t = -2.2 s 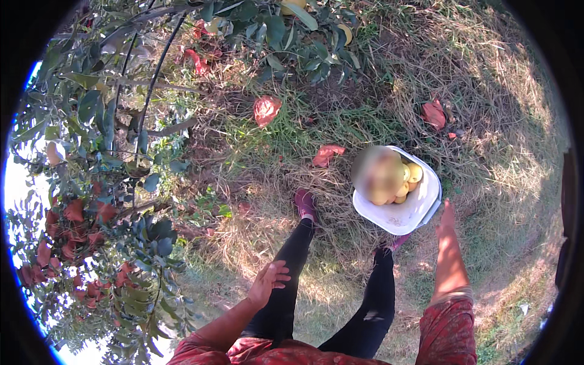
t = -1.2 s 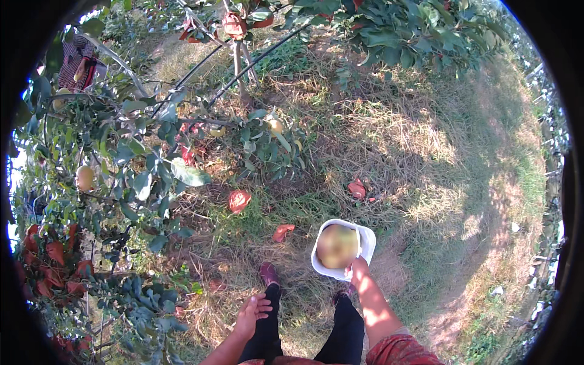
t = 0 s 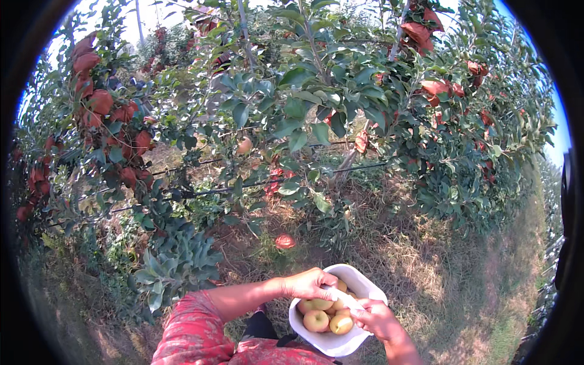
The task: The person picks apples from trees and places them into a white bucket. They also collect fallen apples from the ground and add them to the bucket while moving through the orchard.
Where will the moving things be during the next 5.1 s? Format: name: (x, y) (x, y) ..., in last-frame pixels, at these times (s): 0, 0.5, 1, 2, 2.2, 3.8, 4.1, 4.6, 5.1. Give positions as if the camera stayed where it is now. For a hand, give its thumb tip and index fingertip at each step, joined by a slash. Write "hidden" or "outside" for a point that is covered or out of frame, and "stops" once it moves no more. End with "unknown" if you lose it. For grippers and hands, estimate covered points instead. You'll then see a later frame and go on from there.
white plastic bucket with teal label: (337, 310) (268, 233) (203, 138) (189, 99) (190, 96) hidden hidden hidden hidden
left hand: (335, 300)/(331, 295) (244, 176)/(242, 183) (169, 198)/(189, 201) (167, 131)/(178, 136) (165, 124)/(177, 129) (155, 97)/(163, 101) (163, 125)/(175, 126) (201, 163)/(214, 168) (202, 185)/(215, 189)
right hand: (352, 311)/(347, 312) (258, 177)/(262, 183) (166, 37)/(174, 46) (154, 34)/(161, 33) (156, 35)/(163, 36) unknown

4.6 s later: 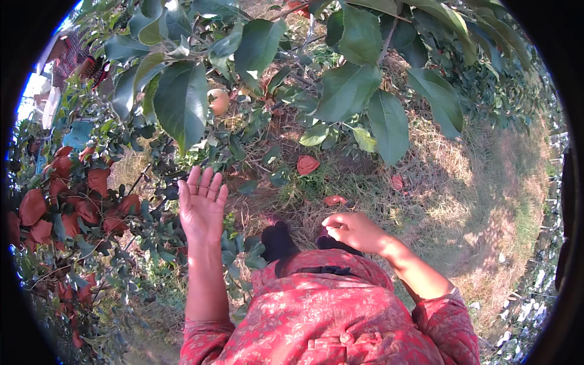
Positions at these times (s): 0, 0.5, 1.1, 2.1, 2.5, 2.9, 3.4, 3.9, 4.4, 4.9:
left hand: (178, 183)/(197, 169) (199, 208)/(218, 194) (198, 190)/(213, 181) (206, 118)/(204, 115) (205, 116)/(203, 114) (193, 121)/(190, 115) (219, 204)/(219, 195) (304, 227)/(302, 217) (274, 216)/(270, 205) (251, 205)/(247, 196)
right hand: (329, 233)/(326, 225) (337, 225)/(330, 216) (306, 192)/(299, 183) (238, 84)/(229, 98) (237, 82)/(227, 91) (244, 91)/(234, 95) (335, 177)/(324, 179) (344, 206)/(334, 202) (314, 204)/(300, 196) (304, 190)/(302, 194)

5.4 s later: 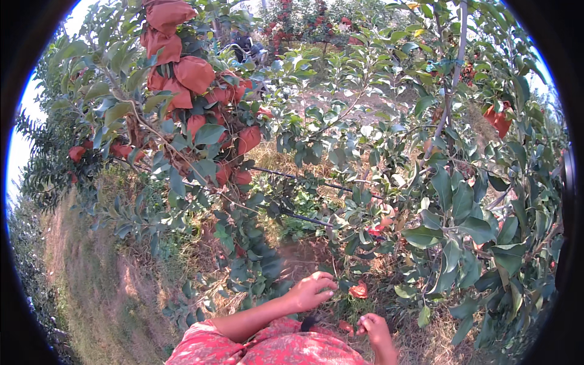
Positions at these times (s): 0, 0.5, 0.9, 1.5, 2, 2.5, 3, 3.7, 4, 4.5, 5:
left hand: (331, 294)/(335, 287) (339, 295)/(345, 289) (338, 293)/(344, 287) (357, 313)/(363, 312) (379, 336)/(384, 337) (388, 343)/(391, 341) (388, 355)/(390, 353) (386, 349)/(392, 351) (385, 347)/(392, 347) (368, 320)/(374, 315) (350, 305)/(356, 299)
right hand: (362, 318)/(359, 324) (358, 326)/(353, 329) (351, 323)/(347, 330) (353, 337)/(348, 341) (365, 350)/(363, 349) (370, 364)/(367, 364) outside outside outside (371, 348)/(367, 353) (370, 332)/(366, 337)

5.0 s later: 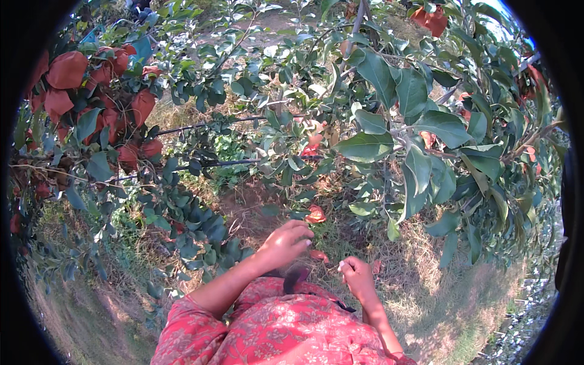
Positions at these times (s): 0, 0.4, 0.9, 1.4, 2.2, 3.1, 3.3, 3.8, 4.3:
white plastic bucket with teal label: hidden hidden hidden hidden hidden (121, 1) (121, 1) (121, 1) outside
left hand: (307, 244)/(311, 235) (300, 242)/(302, 235) (300, 240)/(304, 232) (283, 228)/(286, 220) (288, 236)/(291, 228) (234, 58)/(240, 55) (224, 37)/(230, 35) (197, 9)/(193, 7) unknown
right hand: (341, 264)/(340, 269) (338, 258)/(337, 264) (340, 259)/(340, 266) (339, 253)/(339, 259) (345, 262)/(342, 261) (332, 234)/(328, 233) (333, 231)/(329, 230) (327, 225)/(323, 223) (317, 212)/(315, 204)

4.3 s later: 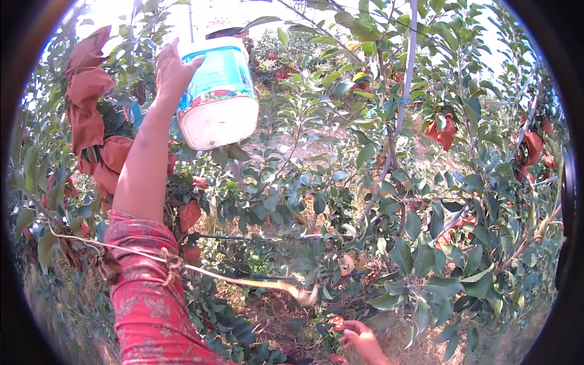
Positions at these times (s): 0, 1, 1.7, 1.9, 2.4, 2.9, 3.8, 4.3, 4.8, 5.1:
white plastic bucket with teal label: (216, 94) (227, 223) outside outside hidden hidden hidden hidden hidden hidden
left hand: (203, 56)/(175, 37) (208, 176)/(199, 127) outside outside unknown
right hand: (345, 330)/(343, 323) (349, 359)/(345, 352) outside outside unknown

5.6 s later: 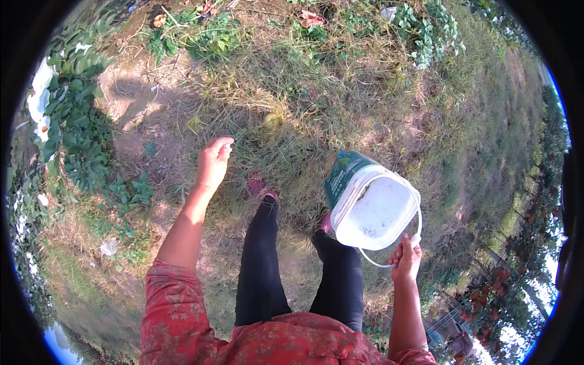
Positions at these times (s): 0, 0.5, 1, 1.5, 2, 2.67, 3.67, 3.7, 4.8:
white plastic bucket with teal label: (372, 203) (335, 185) (344, 180) (376, 180) (411, 257) (416, 334) (461, 249) (461, 246) (190, 315)
yellow apple: (272, 121) (268, 122) (271, 113) (313, 107) (366, 195) hidden (459, 246) stops
left hand: (227, 150)/(230, 143) (263, 122)/(261, 120) (259, 110)/(268, 109) (285, 94)/(326, 98) (363, 205)/(361, 186) (340, 198)/(338, 179) (262, 303)/(256, 297) (259, 305)/(254, 301) (276, 336)/(276, 335)
right hand: (404, 235)/(404, 246) (360, 221)/(362, 228) (366, 214)/(367, 220) (391, 214)/(392, 220) (406, 294)/(394, 283) (410, 346)/(401, 342) (477, 233)/(472, 224) (478, 230)/(472, 221) (153, 325)/(160, 326)

